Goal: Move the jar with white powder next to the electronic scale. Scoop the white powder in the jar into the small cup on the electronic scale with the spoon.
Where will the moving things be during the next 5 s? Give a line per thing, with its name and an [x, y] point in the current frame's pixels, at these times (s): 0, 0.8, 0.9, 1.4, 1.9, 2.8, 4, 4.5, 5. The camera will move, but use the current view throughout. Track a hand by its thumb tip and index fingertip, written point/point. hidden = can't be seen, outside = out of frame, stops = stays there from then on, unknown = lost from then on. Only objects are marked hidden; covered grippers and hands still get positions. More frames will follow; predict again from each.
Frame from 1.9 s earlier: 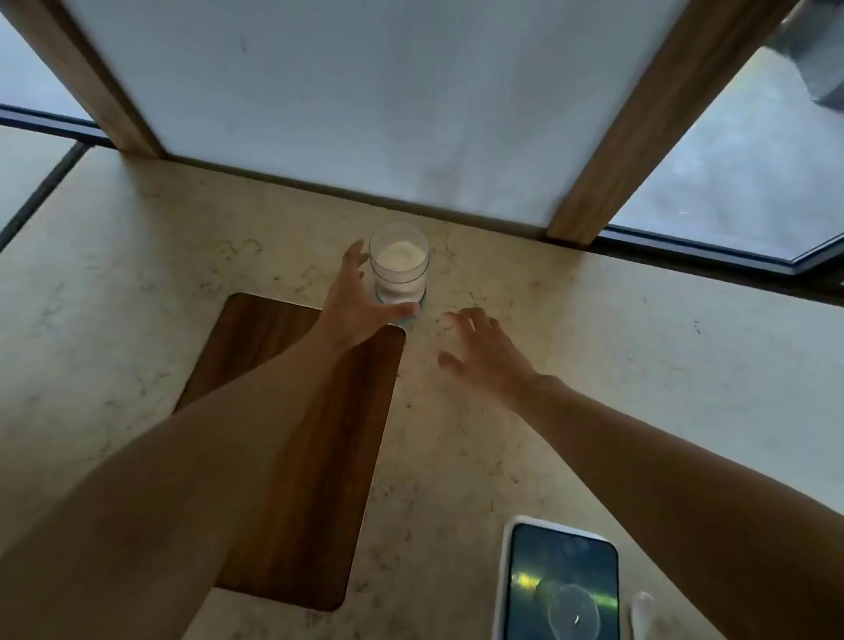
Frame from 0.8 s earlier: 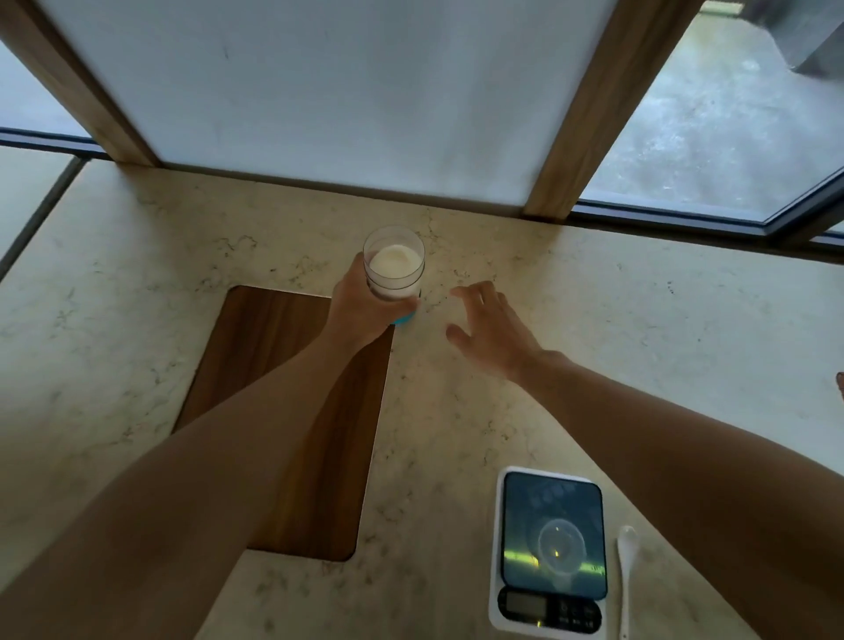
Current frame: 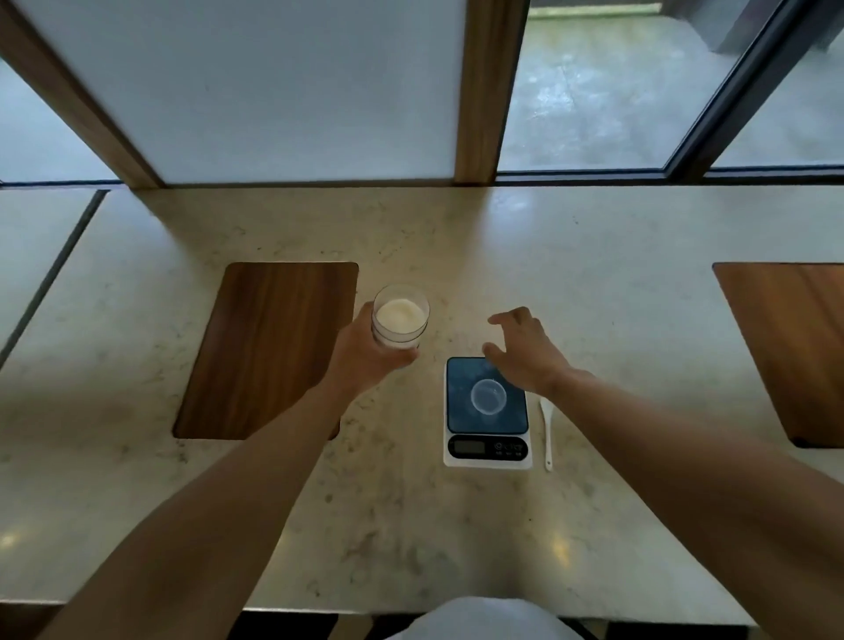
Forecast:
clear jar of white powder with blue base: [400, 321] [420, 392] [420, 398] [419, 403] [428, 399] [441, 395] [444, 400] [442, 396] [444, 392]
small white spoon: [547, 430] [547, 430] [547, 430] [545, 422] [542, 373] [466, 383] [467, 402] [475, 393] [501, 382]
left hand: [421, 351]/[394, 307] [441, 425]/[408, 375] [442, 431]/[409, 379] [440, 438]/[409, 384] [447, 432]/[418, 378] [458, 421]/[438, 371] [456, 430]/[437, 376] [457, 422]/[436, 374] [463, 421]/[440, 373]
right hand: [487, 345]/[493, 321] [548, 452]/[564, 467] [545, 452]/[559, 469] [546, 451]/[556, 470] [549, 407]/[550, 421] [499, 381]/[505, 399] [495, 403]/[494, 420] [505, 392]/[501, 403] [538, 383]/[534, 398]

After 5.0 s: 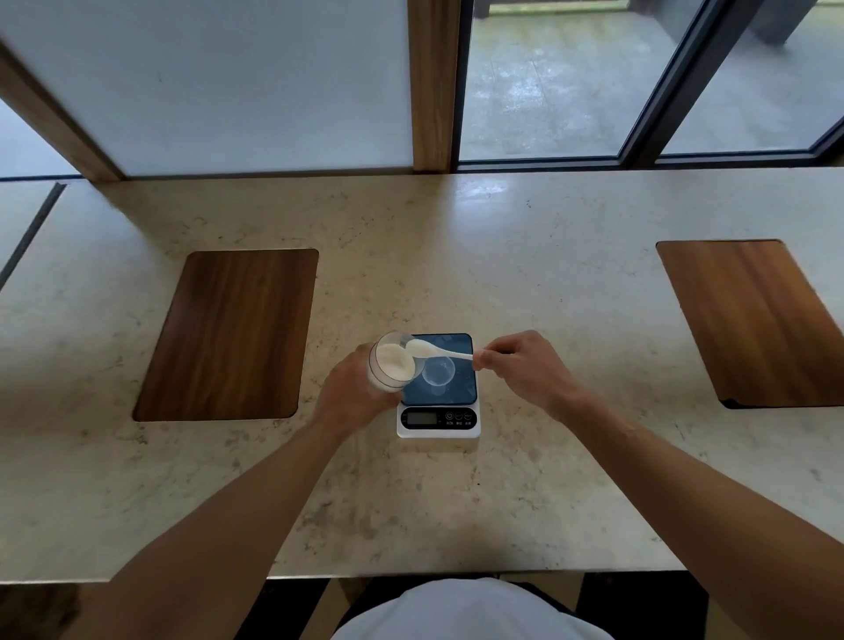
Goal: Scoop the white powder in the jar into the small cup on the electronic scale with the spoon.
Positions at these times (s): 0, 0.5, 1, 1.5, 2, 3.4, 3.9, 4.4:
small white spoon: [444, 352] [462, 363] [463, 375] [458, 370] [460, 367] [418, 346] [410, 357] [417, 370]
left hand: [410, 391]/[388, 347] [396, 392]/[373, 349] [395, 397]/[371, 354] [396, 397]/[372, 353] [395, 399]/[371, 354] [403, 389]/[378, 347] [406, 392]/[382, 348] [407, 397]/[386, 349]
right hand: [474, 350]/[470, 364] [491, 361]/[487, 371] [489, 374]/[483, 383] [482, 366]/[476, 378] [479, 362]/[480, 380] [448, 346]/[451, 350] [431, 354]/[436, 362] [438, 361]/[446, 381]

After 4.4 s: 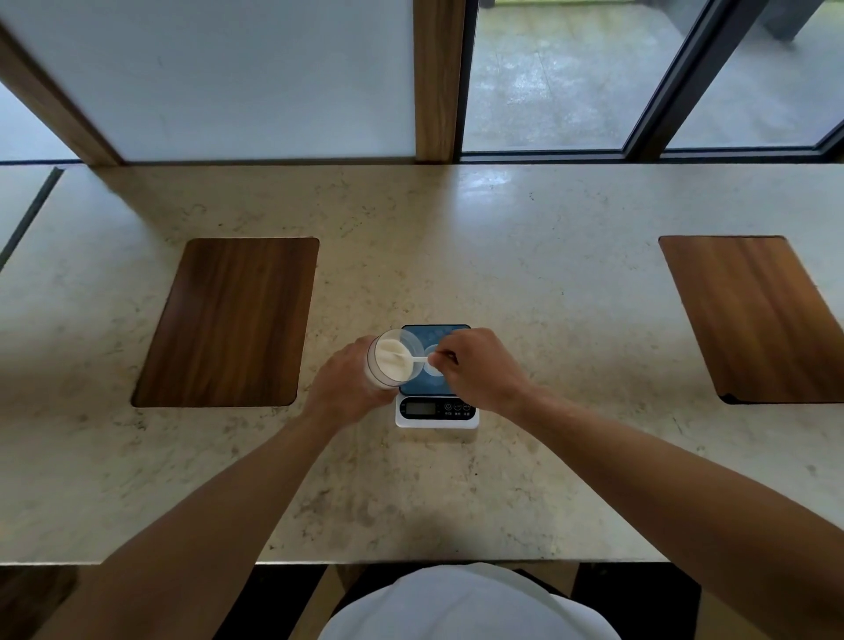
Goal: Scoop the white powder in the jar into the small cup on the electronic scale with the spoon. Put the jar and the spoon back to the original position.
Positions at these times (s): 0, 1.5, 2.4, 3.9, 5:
clear jar of white powder with blue base: [392, 359] [387, 350] [366, 346] [379, 351] [349, 282]
small white spoon: [417, 359] [414, 345] [455, 351] [461, 349] [410, 269]
left hand: [406, 386]/[386, 338] [401, 376]/[384, 336] [386, 373]/[359, 333] [395, 380]/[371, 337] [372, 309]/[343, 273]
right hand: [438, 351]/[446, 371] [444, 337]/[443, 351] [484, 345]/[479, 360] [483, 354]/[490, 365] [428, 286]/[423, 291]

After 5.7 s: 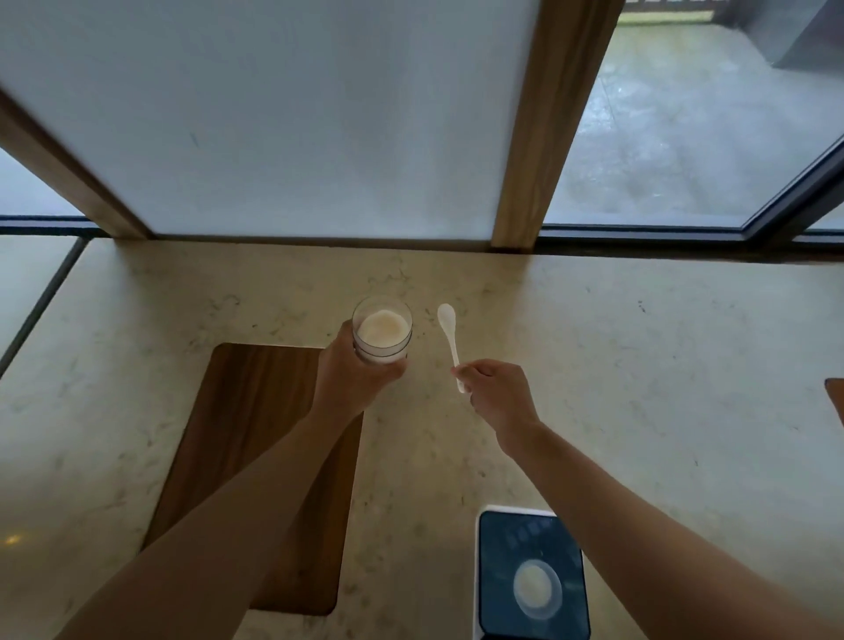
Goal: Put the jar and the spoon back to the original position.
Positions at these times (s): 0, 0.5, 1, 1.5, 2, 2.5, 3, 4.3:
clear jar of white powder with blue base: [381, 334] [362, 298] [357, 295] [352, 298] stops
small white spoon: [452, 344] [426, 317] [421, 318] [421, 319] [444, 355] [581, 489] [634, 618] [603, 634]
left hand: [412, 363]/[373, 321] [389, 319]/[350, 284] [383, 311]/[344, 278] [378, 314]/[337, 279] [382, 373]/[323, 328] [465, 562]/[402, 463] outside/[445, 571] outside/[460, 600]
right hand: [457, 371]/[453, 385] [430, 341]/[427, 353] [427, 343]/[420, 350] [427, 345]/[419, 350] [454, 381]/[448, 386] [583, 522]/[580, 526] outside outside

